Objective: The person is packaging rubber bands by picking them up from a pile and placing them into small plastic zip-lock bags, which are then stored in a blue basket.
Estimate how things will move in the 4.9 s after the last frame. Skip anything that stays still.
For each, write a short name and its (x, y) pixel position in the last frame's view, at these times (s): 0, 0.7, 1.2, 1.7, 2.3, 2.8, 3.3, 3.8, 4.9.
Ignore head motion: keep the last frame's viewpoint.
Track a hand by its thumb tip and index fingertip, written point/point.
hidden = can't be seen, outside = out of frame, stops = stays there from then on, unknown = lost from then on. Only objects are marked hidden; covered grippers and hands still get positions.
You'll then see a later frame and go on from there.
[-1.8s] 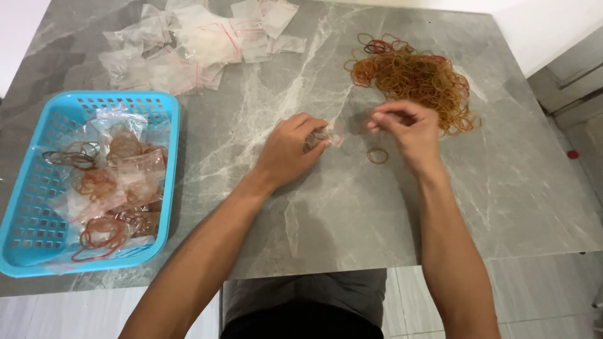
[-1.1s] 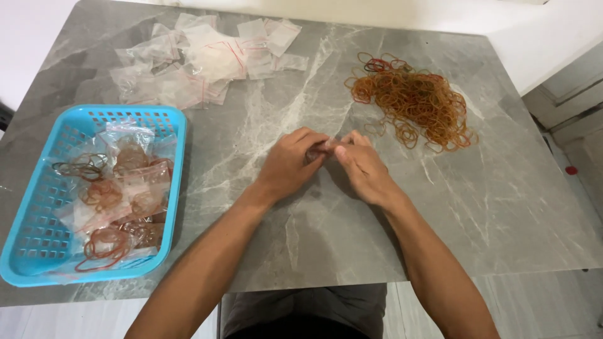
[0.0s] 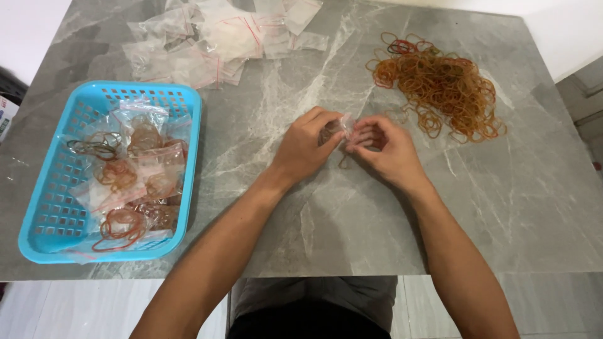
small clear zip-lock bag: (335, 130) (338, 129) (339, 131) (343, 134) (339, 138) (333, 148) (336, 145) (337, 144) (342, 145)
brown rubber band: (346, 161) (343, 157) (380, 136) hidden hidden hidden hidden hidden hidden
left hand: (345, 133)/(344, 118) (342, 132)/(342, 118) (346, 136)/(346, 119) (348, 141)/(351, 126) (349, 151)/(354, 119) (348, 136)/(347, 131) (341, 123)/(343, 125) (343, 127)/(342, 132) (347, 134)/(336, 144)
right hand: (349, 150)/(355, 128) (349, 163)/(348, 158) (378, 125)/(381, 126) (362, 129)/(344, 136) (343, 145)/(335, 143) (349, 149)/(344, 144) (351, 143)/(352, 135) (348, 140)/(345, 144) (336, 153)/(345, 165)

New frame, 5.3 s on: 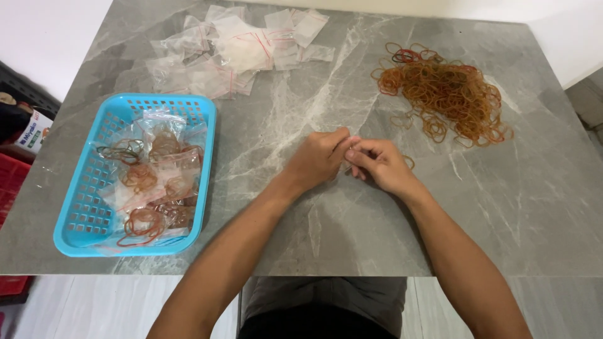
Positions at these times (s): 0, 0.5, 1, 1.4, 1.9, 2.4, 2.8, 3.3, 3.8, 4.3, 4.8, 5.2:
small clear zip-lock bag: (349, 151) (334, 136) (158, 169) (163, 163) stops
small clear zip-lock bag: hidden hidden hidden hidden hidden (338, 102) (344, 136) (343, 131) (345, 136) (344, 135) (349, 139) (356, 139)
left hand: (353, 138)/(345, 149) (327, 107)/(326, 137) (321, 112)/(327, 134) (336, 124)/(334, 141) (350, 149)/(344, 155) (351, 150)/(350, 147) (358, 148)/(347, 142) (345, 142)/(341, 141) (349, 149)/(345, 138) (342, 146)/(340, 136) (348, 145)/(350, 132) (358, 156)/(366, 124)
right hand: (347, 154)/(349, 167) (339, 132)/(335, 141) (140, 161)/(140, 145) (267, 88)/(248, 67) (239, 109)/(243, 113) (360, 105)/(367, 88) (351, 137)/(357, 133) (350, 139)/(352, 133) (351, 141)/(352, 139) (350, 142)/(350, 131) (362, 136)/(363, 132) (362, 136)/(364, 132)

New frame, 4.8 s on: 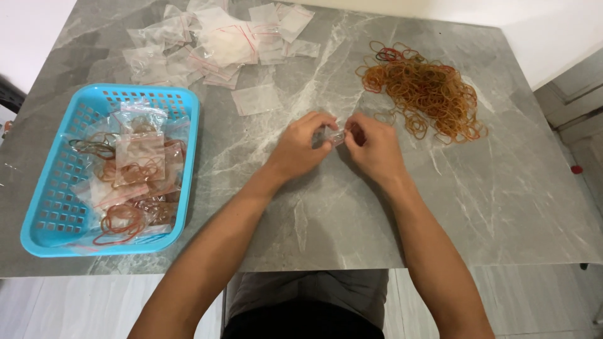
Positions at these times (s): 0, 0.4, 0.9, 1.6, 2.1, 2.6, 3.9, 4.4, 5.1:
brown rubber band: hidden hidden hidden (379, 167) (367, 171) (362, 145) (329, 139) stops
brown rubber band: (384, 118) (384, 118) (384, 118) (384, 118) (384, 118) hidden hidden (383, 117) (372, 124)
left hand: (332, 142)/(335, 129) (342, 153)/(350, 120) (342, 147)/(342, 120) (335, 138)/(334, 119) (336, 137)/(334, 120) (340, 145)/(341, 127) stops
right hand: (347, 132)/(348, 129) (347, 132)/(348, 128) (350, 126)/(350, 121) (384, 163)/(384, 161) (373, 185)/(375, 173) (368, 147)/(367, 142) (372, 119)/(362, 126) (388, 123)/(391, 123) (373, 121)/(376, 120)

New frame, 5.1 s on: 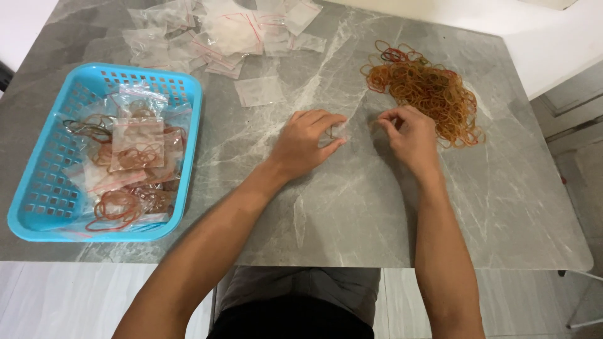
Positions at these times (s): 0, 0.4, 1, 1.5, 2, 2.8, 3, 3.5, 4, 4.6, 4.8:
brown rubber band: (376, 123) (341, 133) hidden hidden hidden hidden hidden hidden hidden hidden hidden
brown rubber band: hidden hidden hidden hidden (424, 134) (436, 130) (431, 125) (405, 112) (352, 126) (338, 131) hidden
right hand: (378, 120)/(381, 119) (345, 137)/(346, 130) (344, 131)/(338, 132) (338, 135)/(338, 152) (423, 130)/(430, 129) (437, 120)/(436, 115) (435, 113)/(432, 124) (414, 105)/(413, 131) (360, 117)/(362, 129) (341, 121)/(335, 135) (361, 110)/(349, 147)

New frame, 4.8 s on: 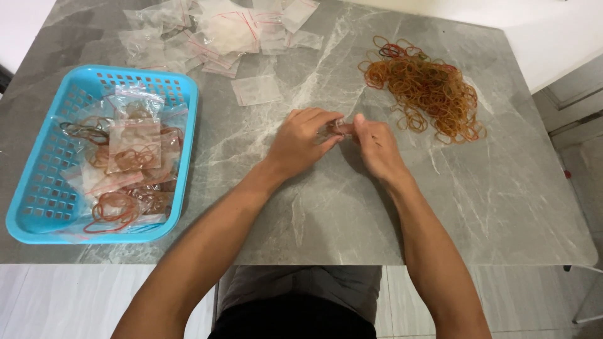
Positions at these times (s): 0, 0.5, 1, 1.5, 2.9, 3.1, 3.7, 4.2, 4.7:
left hand: (338, 139)/(343, 116) (339, 137)/(343, 115) (336, 136)/(340, 113) (338, 136)/(342, 113) (335, 132)/(334, 101) (332, 128)/(331, 98) (337, 138)/(343, 104) (334, 125)/(337, 99) (343, 148)/(341, 114)
right hand: (358, 107)/(346, 144) (371, 112)/(347, 124) (377, 115)/(343, 123) (412, 128)/(407, 112) (341, 122)/(336, 119) (337, 126)/(334, 122) (346, 120)/(331, 136) (333, 140)/(336, 134) (369, 101)/(342, 130)

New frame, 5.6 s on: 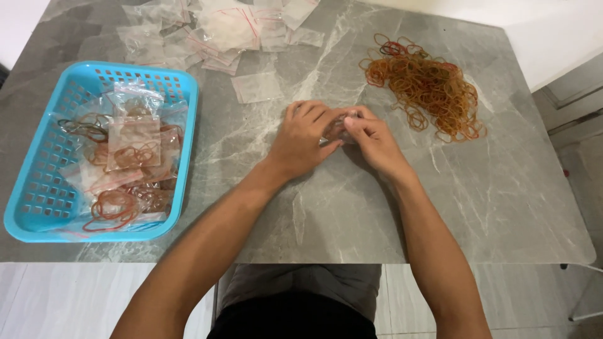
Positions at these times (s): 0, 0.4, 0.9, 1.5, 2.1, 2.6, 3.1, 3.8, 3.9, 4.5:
small clear zip-lock bag: (339, 128) (335, 129) (334, 130) (327, 124) (324, 121) (322, 120) (327, 121) (334, 131) (333, 130) (327, 124)
brown rubber band: hidden hidden hidden hidden (392, 107) (394, 101) (351, 106) hidden hidden hidden
left hand: (340, 145)/(344, 113) (346, 148)/(343, 108) (349, 149)/(347, 111) (343, 135)/(339, 111) (340, 130)/(335, 110) (339, 129)/(334, 111) (339, 131)/(336, 110) (334, 140)/(343, 118) (332, 138)/(341, 118) (333, 132)/(337, 110)
right hand: (344, 120)/(333, 131) (345, 125)/(339, 123) (354, 118)/(340, 121) (389, 100)/(389, 94) (396, 112)/(391, 109) (394, 106)/(398, 108) (357, 107)/(360, 104) (333, 154)/(319, 139) (332, 152)/(318, 134) (332, 139)/(331, 126)

